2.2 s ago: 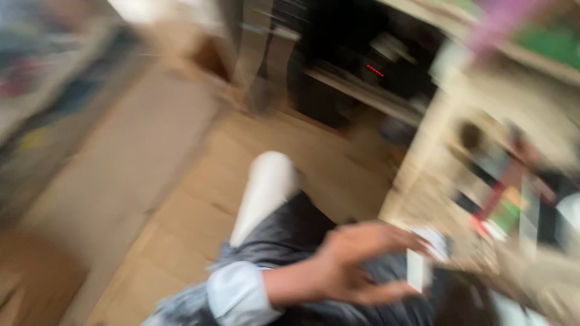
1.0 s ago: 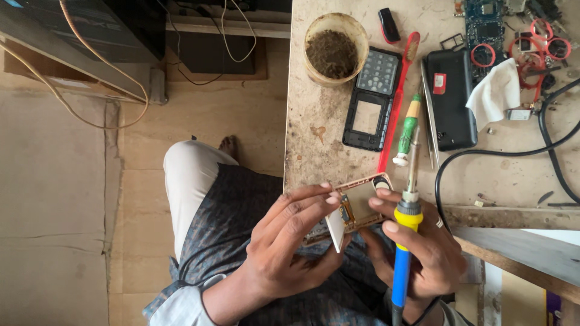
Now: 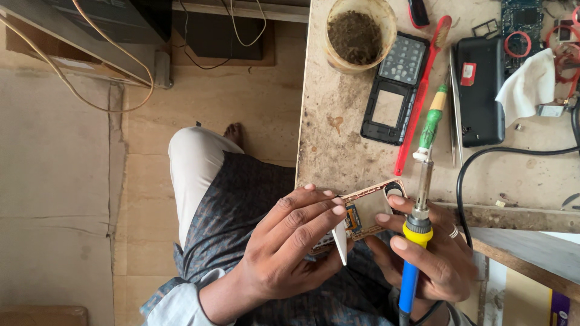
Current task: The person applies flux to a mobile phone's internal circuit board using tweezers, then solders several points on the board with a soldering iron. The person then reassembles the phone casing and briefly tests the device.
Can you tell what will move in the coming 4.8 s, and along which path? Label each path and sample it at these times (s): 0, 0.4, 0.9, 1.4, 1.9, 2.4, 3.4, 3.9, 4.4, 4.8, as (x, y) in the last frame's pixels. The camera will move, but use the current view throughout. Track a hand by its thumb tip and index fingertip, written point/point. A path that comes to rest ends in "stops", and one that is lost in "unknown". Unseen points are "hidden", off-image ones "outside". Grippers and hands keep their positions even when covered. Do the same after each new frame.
blue and yellow soldering iron: (418, 229) (418, 230) (448, 245) (469, 256) (488, 278) (468, 291) (427, 298) (414, 292) (409, 288) (407, 286)
right hand: (365, 242)/(393, 233) (364, 241)/(395, 235) (432, 281)/(437, 251) (487, 281)/(448, 236) (501, 300)/(465, 261) (491, 315)/(451, 273) (444, 325)/(448, 301) (420, 318)/(424, 294) (419, 316)/(419, 291) (419, 313)/(422, 291)

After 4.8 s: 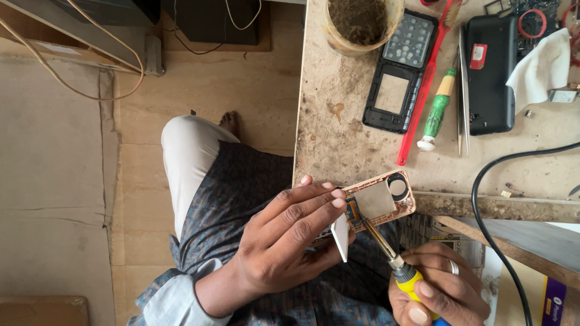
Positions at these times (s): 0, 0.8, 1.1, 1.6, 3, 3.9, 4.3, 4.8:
right hand: (420, 306)/(424, 283) (420, 309)/(424, 284) (418, 303)/(423, 282) (422, 311)/(425, 283) (421, 312)/(422, 283) (420, 315)/(421, 285) (424, 319)/(423, 288) (417, 315)/(421, 286)

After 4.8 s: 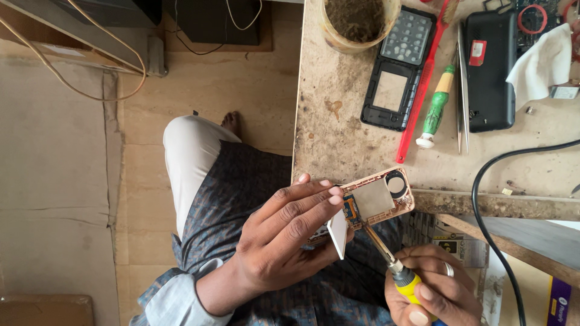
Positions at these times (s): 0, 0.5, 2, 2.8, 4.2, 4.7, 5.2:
right hand: (417, 313)/(421, 284) (425, 318)/(426, 288) (419, 310)/(422, 280) (420, 305)/(423, 278) (415, 298)/(420, 273) stops

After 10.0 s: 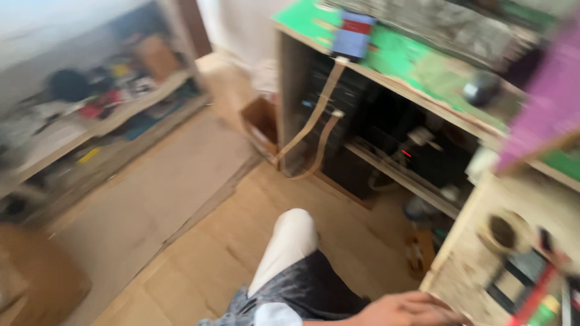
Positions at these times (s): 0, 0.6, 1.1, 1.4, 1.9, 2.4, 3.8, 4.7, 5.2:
left hand: outside/(463, 317) outside outside stops
right hand: (493, 315)/(506, 304) outside outside outside outside outside outside outside outside

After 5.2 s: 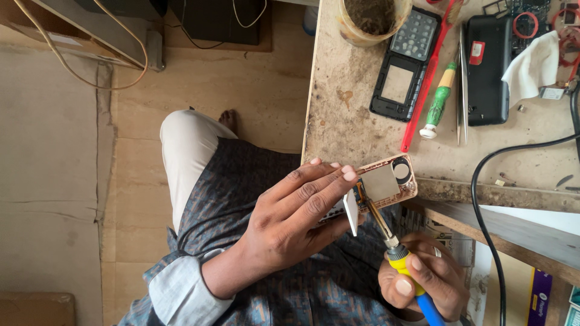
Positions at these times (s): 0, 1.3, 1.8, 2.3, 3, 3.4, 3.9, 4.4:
opened rose-gold keypad phone: (364, 190) (360, 194) (359, 192) (360, 198) (359, 190) (367, 198) (368, 198) (360, 245)
blue and yellow soldering iron: (399, 258) outside hidden hidden hidden hidden hidden hidden
left hand: (353, 218)/(350, 172) (347, 211)/(353, 166) (346, 213)/(350, 168) (346, 220)/(347, 177) (349, 221)/(351, 174) (362, 223)/(360, 174) (370, 226)/(367, 172) (364, 276)/(366, 221)
right hand: (413, 281)/(419, 258) outside unknown

